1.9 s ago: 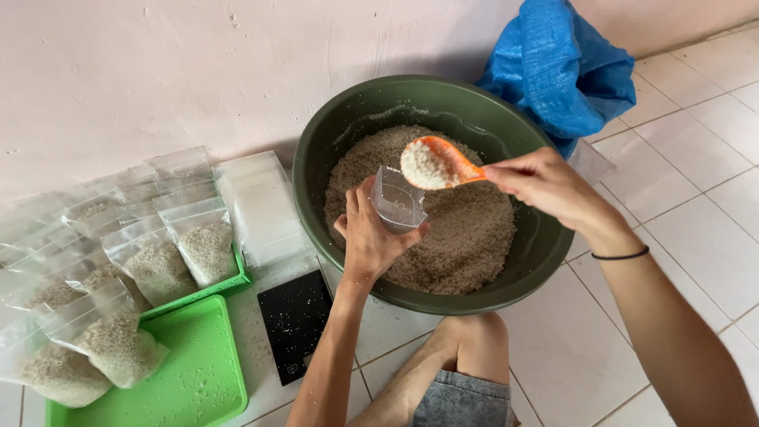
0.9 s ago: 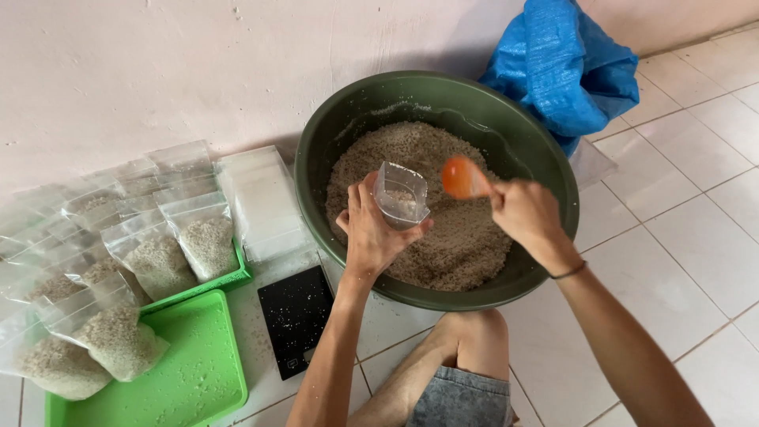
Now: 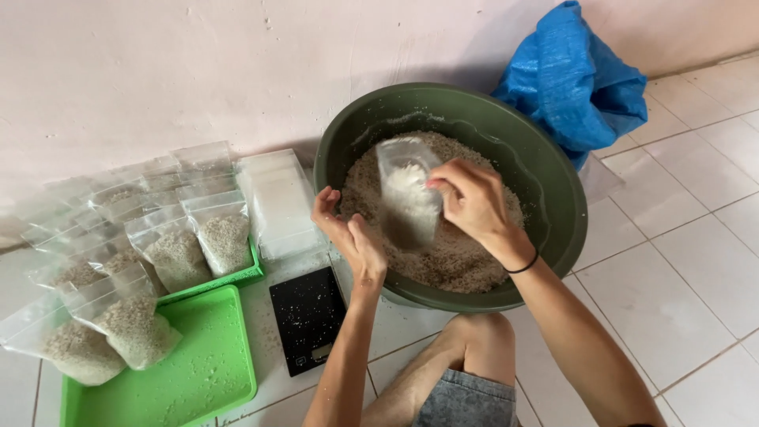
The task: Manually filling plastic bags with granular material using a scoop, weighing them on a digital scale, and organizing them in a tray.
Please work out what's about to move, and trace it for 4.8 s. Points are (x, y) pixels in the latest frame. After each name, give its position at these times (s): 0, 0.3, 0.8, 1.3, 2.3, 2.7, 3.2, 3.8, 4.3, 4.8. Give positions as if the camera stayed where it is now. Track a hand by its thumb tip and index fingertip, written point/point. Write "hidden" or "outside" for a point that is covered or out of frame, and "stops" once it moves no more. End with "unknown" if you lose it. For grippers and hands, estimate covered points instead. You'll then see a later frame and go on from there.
orange plastic scoop: hidden hidden hidden hidden (470, 224) (487, 198) (461, 207) (472, 165) (441, 178) (440, 175)
left hand: (355, 218)/(325, 189) (356, 222)/(333, 195) (366, 223)/(348, 196) (411, 225)/(353, 162) (418, 229)/(394, 184) (415, 219)/(362, 165) (423, 213)/(368, 168) (425, 226)/(375, 166) stops
right hand: (429, 180)/(426, 184) (424, 184)/(422, 189) (428, 185)/(423, 193) (411, 186)/(409, 190) (498, 234)/(504, 239) (498, 190)/(512, 187) (478, 204)/(483, 221) (521, 172)/(513, 179) (481, 188)/(482, 186) (491, 195)/(485, 186)

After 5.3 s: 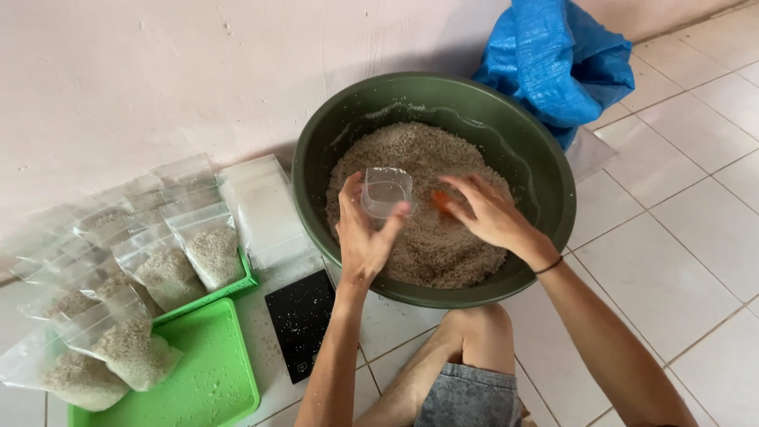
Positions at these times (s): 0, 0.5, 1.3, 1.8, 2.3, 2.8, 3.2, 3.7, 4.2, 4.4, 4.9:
clear zip bag with granules: (387, 196) (381, 189) (393, 183) (346, 202) (261, 305) (281, 306) (284, 302) (296, 300) stops
left hand: (410, 206)/(357, 174) (313, 206)/(310, 189) (343, 216)/(334, 186) (304, 209)/(305, 196) (243, 311)/(235, 315) (264, 312)/(260, 314) (269, 312)/(265, 312) (255, 332)/(262, 321) (260, 338)/(267, 329) stops
right hand: (448, 201)/(441, 176) (402, 178)/(402, 181) (422, 153)/(425, 165) (361, 165)/(360, 176) (275, 280)/(276, 291) (306, 284)/(293, 298) (309, 287)/(293, 285) (343, 297)/(335, 287) (340, 298)/(332, 289) stops

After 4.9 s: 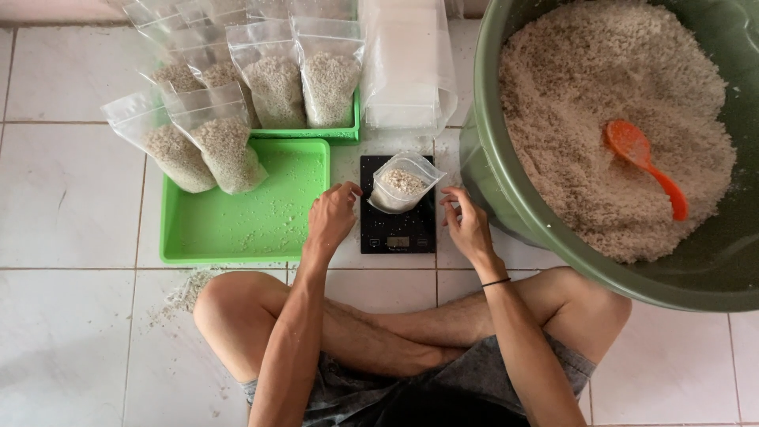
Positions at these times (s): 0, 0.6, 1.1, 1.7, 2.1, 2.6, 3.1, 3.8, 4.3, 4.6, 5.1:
orange plastic scoop: (639, 157) (639, 157) (639, 157) (632, 157) (628, 157) (673, 135) (658, 155) outside (750, 98) (742, 94) (750, 86)
clear zip bag with granules: (402, 184) (402, 184) (383, 190) (566, 65) (655, 156) (650, 134) (649, 130) (638, 136) stops
left hand: (349, 203)/(360, 196) (414, 216)/(363, 161) (423, 218)/(368, 180) (626, 164)/(614, 6) (623, 223)/(660, 125) (624, 197)/(651, 91) (620, 192)/(646, 93) (605, 191)/(629, 99) (609, 190)/(630, 96) (607, 191)/(627, 95) (606, 193)/(619, 94)
right hand: (449, 206)/(442, 192) (432, 194)/(431, 177) (417, 210)/(417, 209) (679, 129)/(658, 121) (657, 169)/(650, 181) (722, 128)/(718, 143) (709, 171)/(688, 188) outside outside outside outside

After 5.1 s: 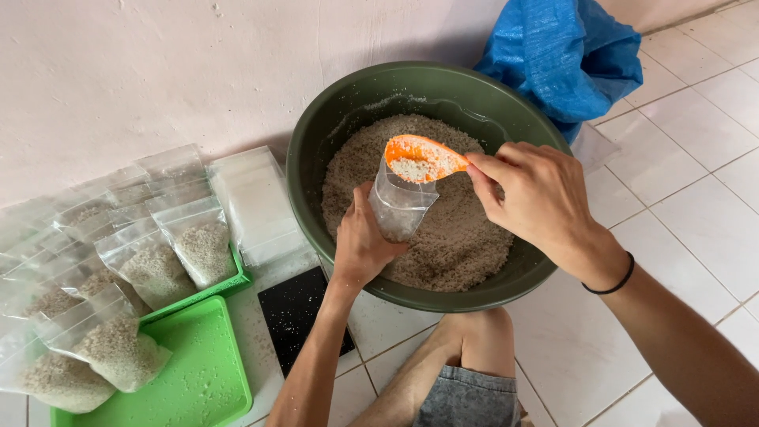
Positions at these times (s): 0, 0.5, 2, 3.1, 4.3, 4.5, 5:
orange plastic scoop: (432, 159) (439, 146) (449, 205) stops
clear zip bag with granules: (401, 203) (399, 201) (380, 193) (275, 304) (294, 295) stops
left hand: (404, 248)/(373, 188) (401, 244)/(373, 186) (360, 206)/(343, 183) (255, 308)/(254, 310) (256, 327)/(260, 316) (257, 326)/(260, 316) (265, 333)/(255, 311)
right hand: (475, 168)/(466, 165) (486, 166)/(475, 160) (396, 162)/(399, 177) (293, 286)/(290, 293) (342, 302)/(331, 295) (341, 303)/(331, 298) (336, 309)/(325, 305)

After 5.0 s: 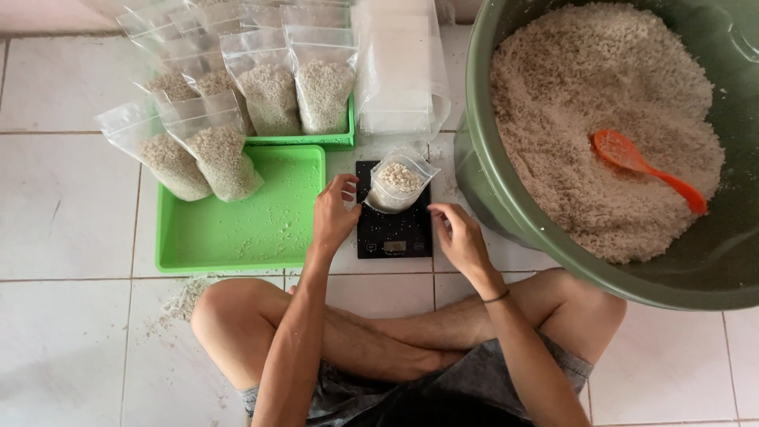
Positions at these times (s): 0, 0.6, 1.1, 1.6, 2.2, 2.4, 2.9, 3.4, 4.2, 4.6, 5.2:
orange plastic scoop: (634, 160) (634, 160) (634, 160) (634, 160) (634, 160) (634, 160) (634, 160) (634, 160) (663, 157) (626, 155) (702, 128)
clear zip bag with granules: (398, 183) (396, 181) (398, 182) (398, 184) (398, 185) (397, 183) (396, 184) (380, 187) (646, 95) (640, 125) (650, 141)
left hand: (359, 208)/(356, 182) (391, 228)/(370, 167) (396, 216)/(371, 174) (417, 214)/(357, 182) (408, 235)/(368, 195) (391, 232)/(354, 194) (424, 222)/(359, 180) (430, 207)/(375, 178) (664, 173)/(672, 90) (644, 180)/(648, 106) (628, 192)/(661, 106)
right hand: (438, 218)/(429, 208) (405, 216)/(416, 172) (413, 202)/(415, 186) (524, 256)/(510, 246) (605, 171)/(598, 154) (427, 279)/(415, 271) (404, 215)/(419, 193) (419, 210)/(416, 190) (674, 142)/(669, 131) (662, 162)/(653, 170) (712, 147)/(718, 156)

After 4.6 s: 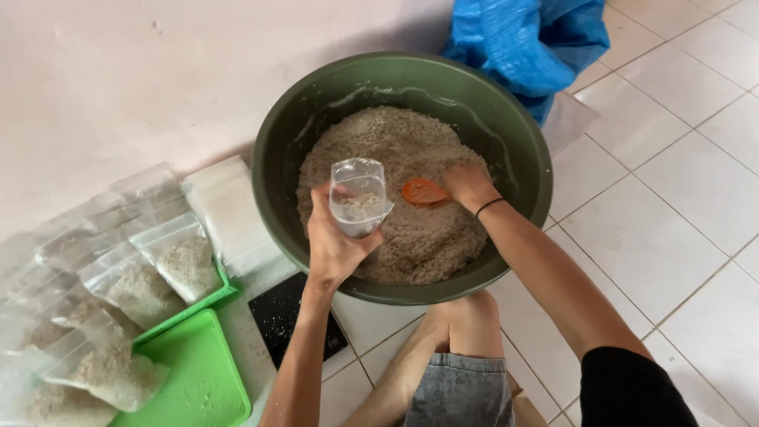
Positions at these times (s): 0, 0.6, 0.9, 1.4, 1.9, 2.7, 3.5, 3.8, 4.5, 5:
orange plastic scoop: (432, 192) (425, 169) (426, 158) (372, 198) (367, 219) (374, 207) (422, 181) (373, 224) stops
clear zip bag with granules: (359, 199) (371, 205) (362, 201) (376, 213) (385, 211) (385, 211) (367, 201) (356, 196) (356, 195) (313, 189)
left hand: (377, 231)/(342, 193) (372, 244)/(352, 188) (369, 242)/(337, 169) (381, 247)/(348, 168) (389, 254)/(360, 176) (386, 255)/(357, 172) (371, 243)/(338, 171) (371, 234)/(326, 166) (365, 242)/(325, 164) (281, 256)/(258, 202)
right hand: (455, 185)/(456, 192) (447, 173)/(456, 175) (454, 171)/(452, 165) (410, 174)/(436, 200) (401, 189)/(430, 205) (428, 172)/(426, 182) (463, 179)/(466, 176) (406, 223)/(400, 206) (353, 243)/(357, 187) (319, 248)/(322, 182)

